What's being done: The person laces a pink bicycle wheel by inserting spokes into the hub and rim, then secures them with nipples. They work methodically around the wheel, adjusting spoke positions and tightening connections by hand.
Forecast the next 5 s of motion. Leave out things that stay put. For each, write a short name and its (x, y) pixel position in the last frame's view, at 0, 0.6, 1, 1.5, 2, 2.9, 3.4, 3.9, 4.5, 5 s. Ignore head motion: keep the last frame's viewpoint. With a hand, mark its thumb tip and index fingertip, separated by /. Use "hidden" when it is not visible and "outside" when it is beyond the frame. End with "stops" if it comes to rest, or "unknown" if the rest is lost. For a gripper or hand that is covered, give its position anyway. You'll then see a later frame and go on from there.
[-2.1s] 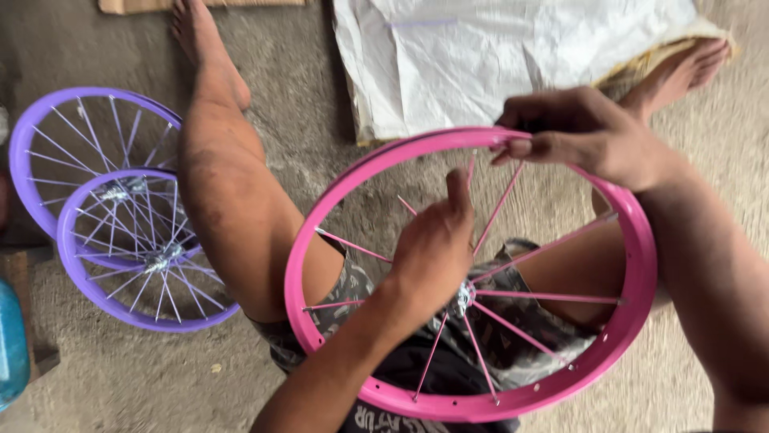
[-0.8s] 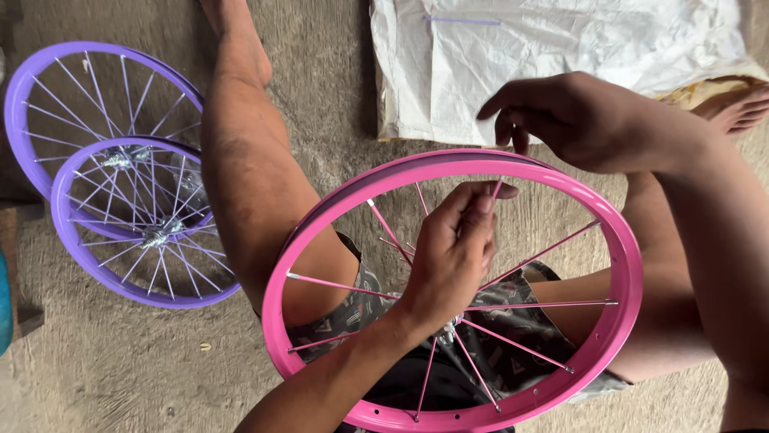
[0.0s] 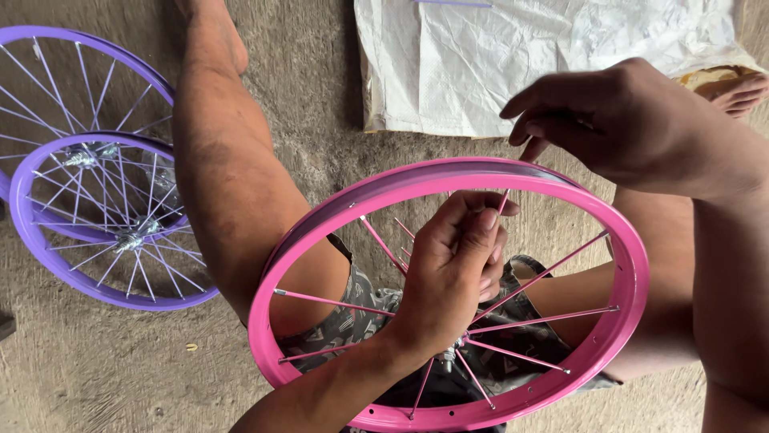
pink bicycle wheel: (449, 296) (447, 308) (446, 314) (448, 312) (447, 311) (447, 312) stops
left hand: (492, 216)/(512, 218) (489, 227)/(509, 229) (487, 223)/(506, 224) (484, 224)/(502, 224) (490, 223)/(506, 222) (488, 224)/(503, 224) (488, 226)/(505, 222) (500, 202)/(520, 202) (521, 205)/(527, 195) (512, 205)/(538, 210)
right hand: (544, 129)/(517, 114) (526, 160)/(509, 144) (544, 185)/(519, 165) (536, 191)/(523, 181) (544, 196)/(522, 186) (543, 197)/(518, 183) (550, 193)/(526, 182) (551, 197)/(527, 186) (551, 198)/(518, 187) (553, 187)/(514, 174)

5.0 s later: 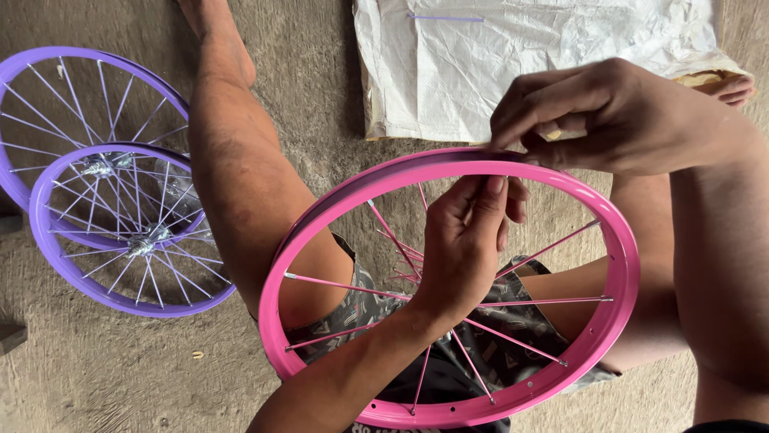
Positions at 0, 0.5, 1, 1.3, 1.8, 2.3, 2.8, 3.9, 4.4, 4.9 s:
left hand: (502, 180)/(528, 186) (510, 187)/(516, 175) (503, 174)/(521, 178) (507, 182)/(519, 182) (496, 181)/(520, 170) (499, 176)/(524, 194) (508, 189)/(520, 186) (505, 197)/(517, 198) (495, 181)/(517, 193) (489, 177)/(510, 205)
right hand: (539, 162)/(503, 151) (538, 174)/(512, 167) (526, 164)/(497, 158) (528, 164)/(501, 158) (540, 175)/(508, 169) (534, 171)/(496, 153) (537, 173)/(494, 153) (536, 174)/(506, 166) (536, 157)/(493, 133) (530, 225)/(475, 164)

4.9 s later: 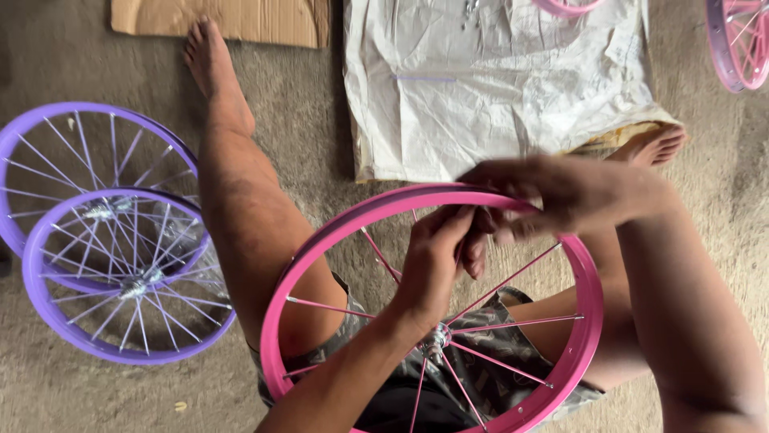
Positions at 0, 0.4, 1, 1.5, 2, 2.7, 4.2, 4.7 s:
pink bicycle wheel: (433, 319) (507, 367) (444, 322) (391, 55) (420, 120) (421, 130) (419, 134) (419, 137)
left hand: (467, 206)/(487, 229) (588, 344)/(608, 237) (345, 165)/(410, 243) outside/(278, 41) (347, 99)/(350, 119) (413, 118)/(408, 109) (432, 105)/(431, 110) (419, 106)/(417, 110)
right hand: (504, 243)/(454, 195) (647, 329)/(634, 243) (652, 235)/(664, 178) (521, 98)/(483, 109) (476, 121)/(464, 134) (486, 164)/(495, 162) (485, 128)/(487, 141) (474, 148)/(487, 150)

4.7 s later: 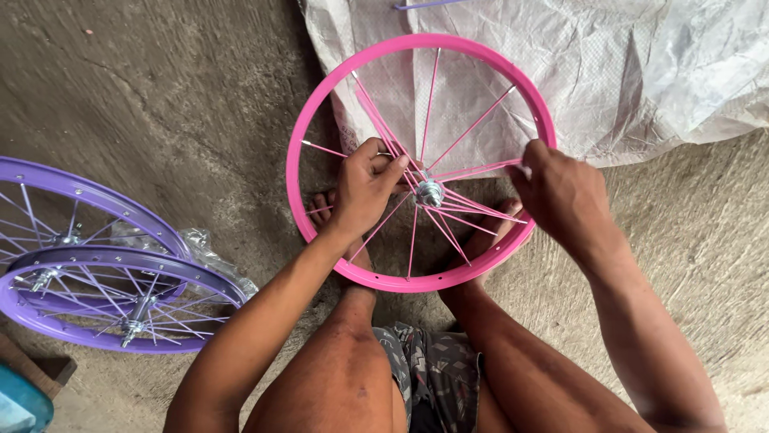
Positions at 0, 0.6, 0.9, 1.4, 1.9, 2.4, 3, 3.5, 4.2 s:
left hand: (419, 142)/(416, 139) (324, 161)/(290, 126) (328, 159)/(298, 107) (461, 149)/(443, 121) (429, 186)/(425, 198) (471, 148)/(459, 145) (459, 146)/(460, 142) (446, 129)/(443, 131) (448, 118)/(447, 121)
right hand: (507, 168)/(528, 164) (531, 106)/(544, 98) (534, 184)/(542, 187) (475, 147)/(473, 135) (422, 154)/(424, 164) (441, 153)/(435, 152) (448, 142)/(439, 156) (445, 139)/(440, 153) (441, 134)/(436, 148)

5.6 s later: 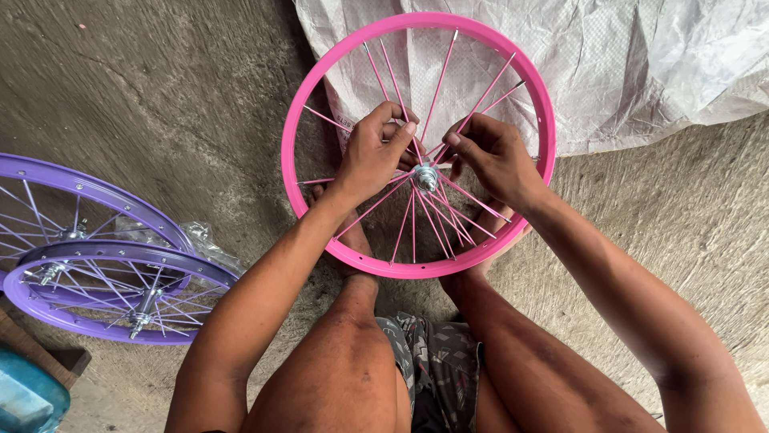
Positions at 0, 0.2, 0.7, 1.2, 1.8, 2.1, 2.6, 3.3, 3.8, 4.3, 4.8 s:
pink bicycle wheel: (419, 148) (421, 147) (418, 149) (419, 147) (419, 148) (418, 148) (418, 148) (422, 148) (428, 155) (464, 191) (469, 186)
loose pink spoke: hidden hidden hidden hidden (438, 198) (431, 170) (430, 168) (434, 172) (431, 222) (440, 247) (446, 244)
left hand: (434, 104)/(435, 100) (435, 105)/(438, 101) (432, 107)/(435, 104) (437, 176)/(438, 166) (432, 218)/(447, 209) (421, 188)/(435, 172) (452, 160)/(432, 161) (451, 162)/(437, 165) (434, 239)/(421, 220) (432, 259)/(431, 241) (444, 262)/(450, 222)
right hand: (433, 129)/(438, 141) (437, 133)/(440, 139) (440, 159)/(441, 151) (443, 202)/(438, 181) (453, 222)/(439, 190) (454, 219)/(438, 185) (412, 141)/(417, 148) (425, 157)/(431, 169) (665, 11)/(638, 6) (463, 225)/(460, 220) (466, 196)/(461, 195)

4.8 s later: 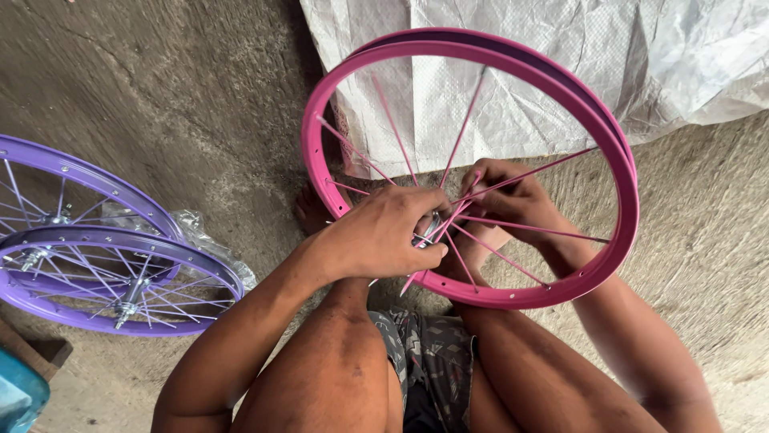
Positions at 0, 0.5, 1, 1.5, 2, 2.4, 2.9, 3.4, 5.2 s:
pink bicycle wheel: (467, 174) (462, 182) (428, 132) (419, 130) (419, 127) (420, 129) (419, 130) (418, 129) (405, 159)
loose pink spoke: (443, 231) (534, 156) (540, 245) (471, 187) (466, 161) (470, 41) stops
left hand: (441, 249)/(447, 209) (415, 243)/(421, 214) (435, 179)/(445, 152) (411, 175)/(417, 123) (400, 160)/(405, 151) (407, 155)/(420, 132) (417, 174)/(405, 107) (427, 178)/(430, 140) (439, 229)/(424, 225)
right hand: (464, 184)/(459, 183) (608, 75)/(588, 77) (614, 234)/(605, 213) (528, 222)/(531, 215) (500, 223)/(503, 216) (483, 151)/(485, 129) (466, 215)/(462, 193) (474, 236)/(461, 209) (465, 104)/(458, 94)

